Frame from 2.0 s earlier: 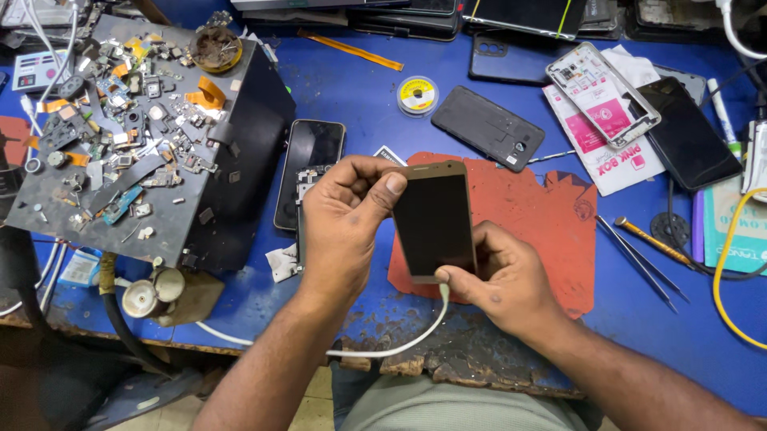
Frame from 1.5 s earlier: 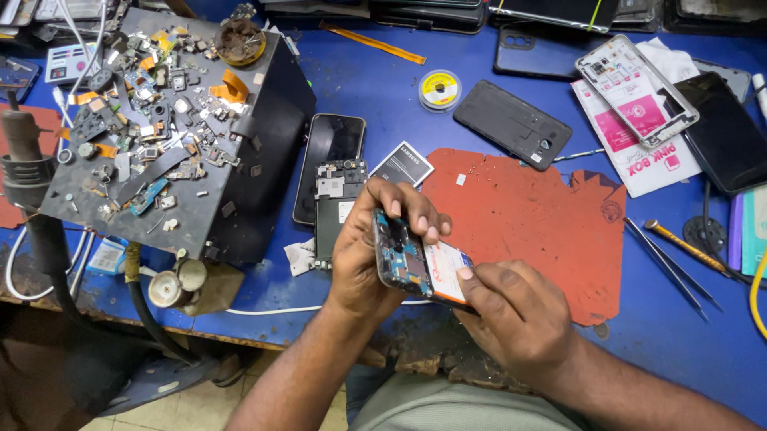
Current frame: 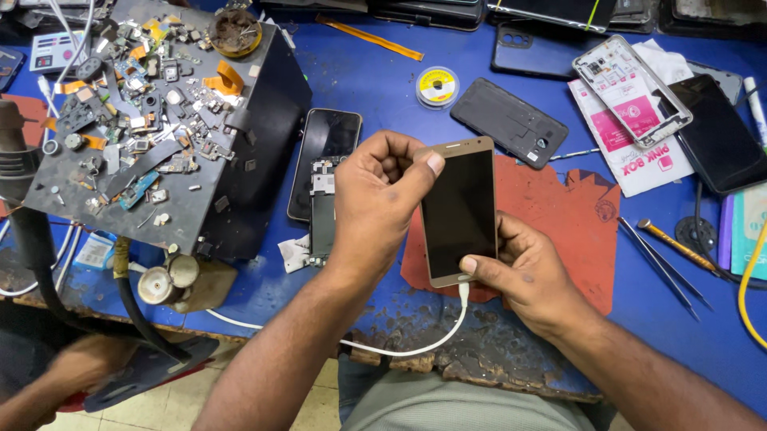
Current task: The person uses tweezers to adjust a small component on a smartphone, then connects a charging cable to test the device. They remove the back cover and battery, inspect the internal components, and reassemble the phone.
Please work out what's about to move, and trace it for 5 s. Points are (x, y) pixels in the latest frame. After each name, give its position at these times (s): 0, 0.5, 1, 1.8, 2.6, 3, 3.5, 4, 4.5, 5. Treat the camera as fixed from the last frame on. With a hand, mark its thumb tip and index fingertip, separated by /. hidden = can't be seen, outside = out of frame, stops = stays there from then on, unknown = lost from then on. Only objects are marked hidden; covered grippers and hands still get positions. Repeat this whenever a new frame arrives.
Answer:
gold smartphone with open back: (459, 212) (454, 210) (453, 206) (459, 202) (325, 200) (332, 200) (326, 165) (328, 172) (323, 177) (423, 181)
white charging cable: (395, 353) (398, 351) (398, 350) (306, 347) (286, 362) (185, 366) (157, 381) stops
left hand: (435, 158)/(427, 158) (430, 155)/(423, 155) (409, 144)/(420, 154) (448, 251)/(448, 238) (320, 231)/(292, 193) (364, 238)/(298, 184) (347, 217)/(295, 158) (348, 220)/(290, 165) (347, 223)/(273, 165) (398, 266)/(349, 205)
right hand: (466, 261)/(459, 233) (467, 258)/(460, 236) (473, 254)/(463, 237) (467, 260)/(460, 233) (476, 252)/(464, 234) (479, 251)/(465, 235) (474, 251)/(462, 234) (473, 248)/(462, 229) (437, 230)/(419, 217) (417, 212)/(417, 193)

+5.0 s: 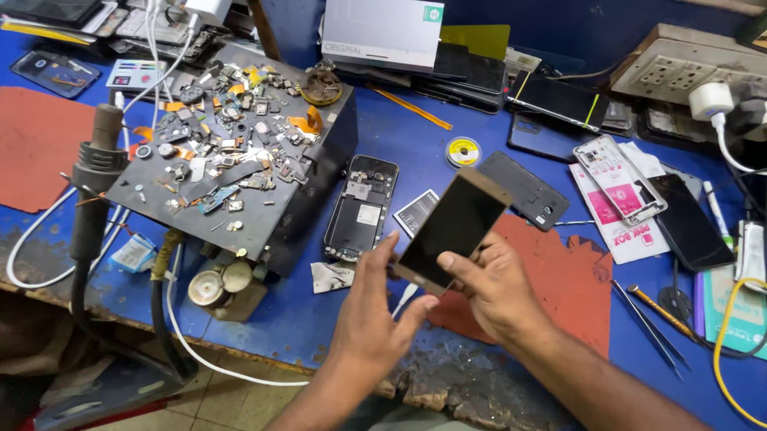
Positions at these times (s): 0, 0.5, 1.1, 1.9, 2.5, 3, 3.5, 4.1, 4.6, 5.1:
gold smartphone with open back: (453, 230) (505, 252) (506, 258) (529, 245) (491, 256) (489, 247) (483, 252) (492, 272) (493, 259) (497, 272)
white charging cable: (246, 378) (282, 375) (290, 376) (198, 351) stops
white and orange battery: hidden hidden hidden hidden (538, 264) (527, 239) (518, 231) (551, 229) (559, 284) (579, 265)
left hand: (431, 300)/(397, 241) (459, 308)/(456, 315) (464, 316)/(465, 320) (437, 352)/(439, 301) (497, 225)/(518, 206) (492, 209)/(510, 194) (480, 211)/(486, 189) (497, 234)/(508, 208) (503, 244)/(513, 202) (512, 260)/(518, 235)
right hand: (446, 256)/(445, 240) (490, 285)/(497, 258) (487, 291)/(496, 262) (510, 281)/(520, 249) (533, 312)/(535, 295) (526, 288)/(530, 277) (515, 299)/(518, 287) (560, 276)/(563, 260) (552, 281)/(541, 274) (558, 266)/(564, 256)

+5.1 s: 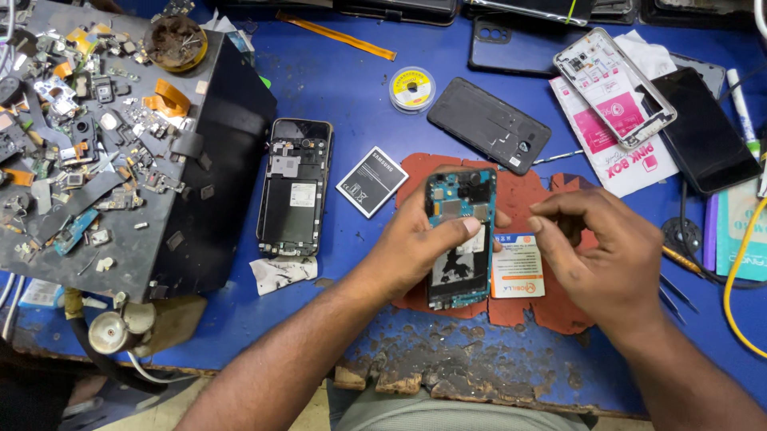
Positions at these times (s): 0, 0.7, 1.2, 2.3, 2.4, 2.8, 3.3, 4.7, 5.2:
gold smartphone with open back: (460, 239) (492, 239) (485, 265) (506, 255) (506, 255) (506, 256) (501, 257) (412, 209) (431, 223)
white and orange battery: (516, 267) (516, 267) (516, 267) (516, 267) (516, 267) (516, 267) (516, 267) (530, 274) (548, 228)
left hand: (475, 225)/(483, 188) (494, 271)/(509, 201) (497, 255)/(494, 215) (465, 225)/(487, 207) (464, 225)/(487, 206) (480, 235)/(490, 219) (477, 233)/(483, 226) (407, 165)/(422, 123) (432, 183)/(439, 138)
right hand: (533, 221)/(540, 208) (495, 263)/(506, 245) (524, 252)/(539, 237) (530, 238)/(528, 221) (530, 239)/(528, 221) (527, 243)/(527, 224) (522, 247)/(523, 228) (524, 297)/(522, 251) (571, 218)/(562, 202)

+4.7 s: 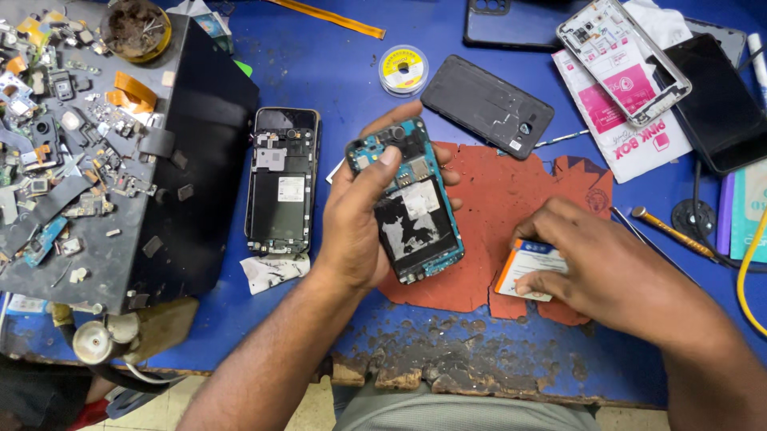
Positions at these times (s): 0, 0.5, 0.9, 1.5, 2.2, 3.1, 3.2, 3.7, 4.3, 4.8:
gold smartphone with open back: (405, 200) (427, 214) (435, 214) (441, 220) (439, 226) (438, 232) (435, 230) (440, 230) stops
white and orange battery: (531, 271) (550, 227) (450, 244) (444, 250) (445, 258) (442, 259) (437, 258) (442, 247) stops
left hand: (397, 154)/(412, 106) (426, 171)/(433, 121) (421, 166)/(428, 118) (429, 176)/(450, 131) (423, 174)/(451, 143) (431, 191)/(454, 151) (427, 188)/(450, 148) (406, 169)/(428, 143) (424, 191)/(431, 150) (420, 193)/(425, 150)
right hand: (527, 286)/(524, 238) (577, 204)/(567, 186) (488, 270)/(472, 238) (473, 277)/(448, 237) (468, 300)/(443, 257) (466, 307)/(449, 280) (464, 304)/(448, 278) (460, 299)/(467, 245) (491, 275)/(492, 256) (490, 276)/(490, 253)

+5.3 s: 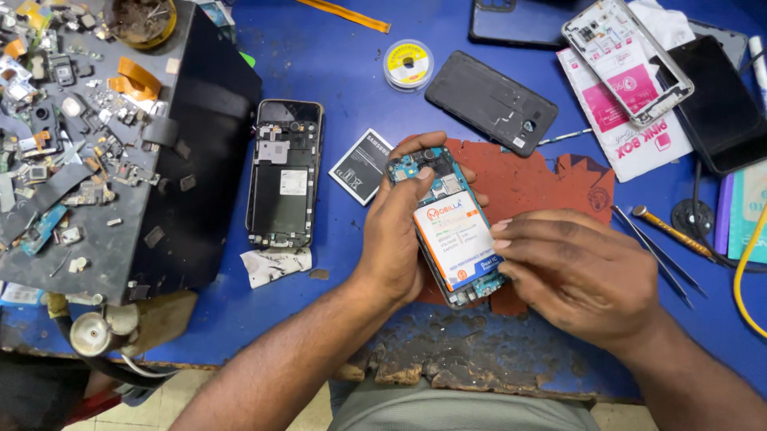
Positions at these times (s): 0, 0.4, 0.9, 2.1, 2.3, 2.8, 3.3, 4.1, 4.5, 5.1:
gold smartphone with open back: (448, 225) (447, 230) (439, 231) (490, 219) (493, 228) (494, 229) (490, 231) (501, 248) stops
white and orange battery: (458, 241) (463, 242) (454, 250) hidden hidden (531, 235) (526, 240) hidden hidden hidden
metal tweezers: (659, 253) (659, 253) (659, 253) (659, 253) (659, 253) (626, 230) (631, 194) (697, 246) stops
left hand: (423, 175)/(439, 138) (432, 184)/(442, 146) (430, 192)/(440, 147) (470, 215)/(465, 191) (471, 224)/(468, 203) (472, 227)/(476, 207) (468, 232)/(476, 213) (476, 248)/(490, 229) stops
right hand: (499, 265)/(501, 240) (489, 284)/(486, 253) (483, 299)/(462, 269) (523, 244)/(537, 226) (538, 251)/(543, 229) (626, 253)/(649, 242) (577, 214)/(592, 197) (569, 251)/(614, 233) stops

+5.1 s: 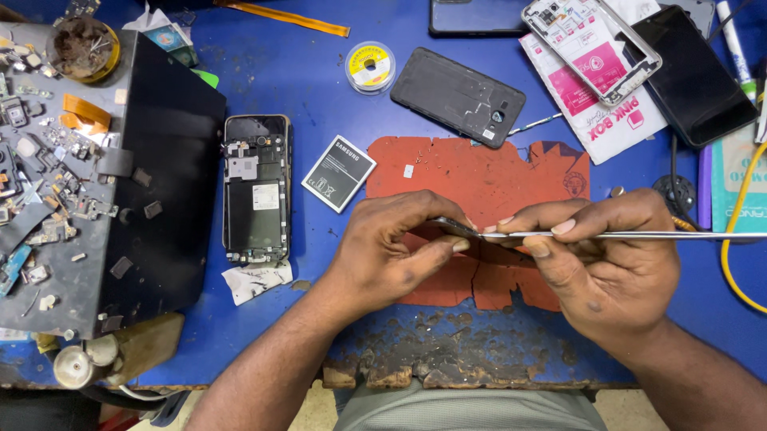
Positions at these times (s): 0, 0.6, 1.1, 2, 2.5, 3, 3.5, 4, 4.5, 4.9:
gold smartphone with open back: (473, 242) (480, 242) (462, 295) (451, 232) (441, 218) (435, 208) (431, 210) (436, 207) (468, 197) (441, 206)
white and orange battery: hidden hidden (491, 278) (498, 239) (455, 232) (460, 220) (453, 223) (458, 217) (505, 209) hidden
metal tweezers: (617, 236) (627, 235) (647, 236) (540, 224) (481, 262) (474, 264) (463, 282) (455, 278) (531, 237) (506, 243)
left hand: (450, 244)/(461, 223) (432, 241)/(456, 215) (441, 257)/(436, 249) (414, 215)/(402, 200) (404, 222)/(408, 160) (388, 219)/(397, 139) (386, 228)/(399, 154) (387, 219)/(395, 141) (389, 186)/(390, 152) (401, 191)/(388, 167)
right hand: (539, 241)/(577, 220) (558, 235)/(602, 216) (585, 231)/(643, 212) (526, 284)/(506, 220) (476, 281)/(468, 221) (481, 274)/(466, 217) (468, 282)/(457, 227) (483, 272)/(462, 219) (497, 226)/(503, 201) (473, 237)/(475, 216)

